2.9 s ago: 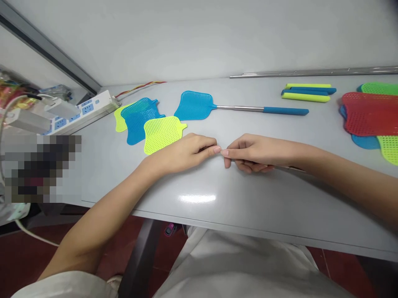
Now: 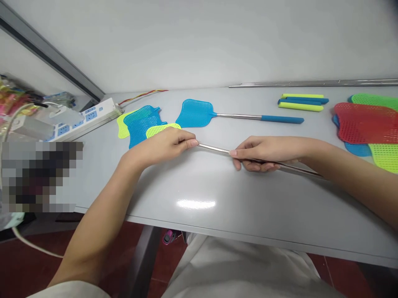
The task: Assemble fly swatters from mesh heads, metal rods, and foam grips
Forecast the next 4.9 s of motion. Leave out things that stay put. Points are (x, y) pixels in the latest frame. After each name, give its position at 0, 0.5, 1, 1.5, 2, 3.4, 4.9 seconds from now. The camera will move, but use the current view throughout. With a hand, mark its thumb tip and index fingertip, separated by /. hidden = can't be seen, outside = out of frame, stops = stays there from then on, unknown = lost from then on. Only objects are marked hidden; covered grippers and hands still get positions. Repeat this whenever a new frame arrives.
thin silver metal rod: (223, 151) (229, 144) (229, 147) (223, 150) (222, 149) (240, 146) (233, 160)
left hand: (197, 144)/(184, 152) (190, 139)/(180, 148) (195, 140)/(183, 149) (197, 142)/(185, 152) (194, 143)/(182, 153) (201, 145)/(192, 154) (214, 158)/(202, 169)
right hand: (229, 155)/(241, 171) (242, 150)/(254, 161) (241, 153)/(248, 164) (235, 158)/(250, 162) (233, 152)/(239, 168) (255, 155)/(266, 162) (242, 171)/(250, 179)

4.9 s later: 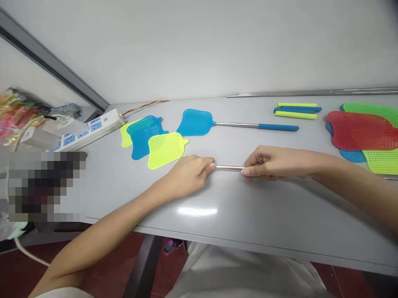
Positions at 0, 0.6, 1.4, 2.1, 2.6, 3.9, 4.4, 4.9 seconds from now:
thin silver metal rod: (233, 168) (227, 165) (227, 162) (226, 158) stops
left hand: (215, 166)/(203, 177) (216, 165)/(201, 172) (212, 159)/(196, 169) (211, 156)/(197, 166) (212, 154)/(200, 165) stops
right hand: (241, 179)/(250, 187) (236, 173)/(241, 184) (236, 169)/(241, 181) (236, 163)/(242, 178) (235, 163)/(241, 177) stops

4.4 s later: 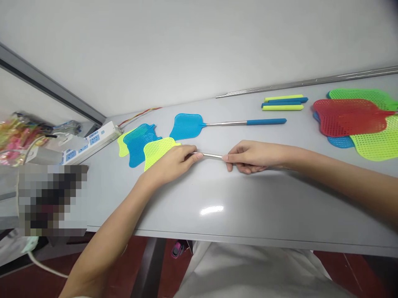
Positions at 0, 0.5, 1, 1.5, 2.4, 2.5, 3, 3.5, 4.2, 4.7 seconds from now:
right hand: (220, 160)/(231, 172) (221, 160)/(231, 172) (220, 160)/(231, 172) (220, 160)/(231, 173) (221, 161)/(231, 172) (221, 161)/(231, 172) (222, 160)/(232, 172) (223, 161)/(232, 172) (221, 164)/(234, 173) (224, 168)/(234, 175)

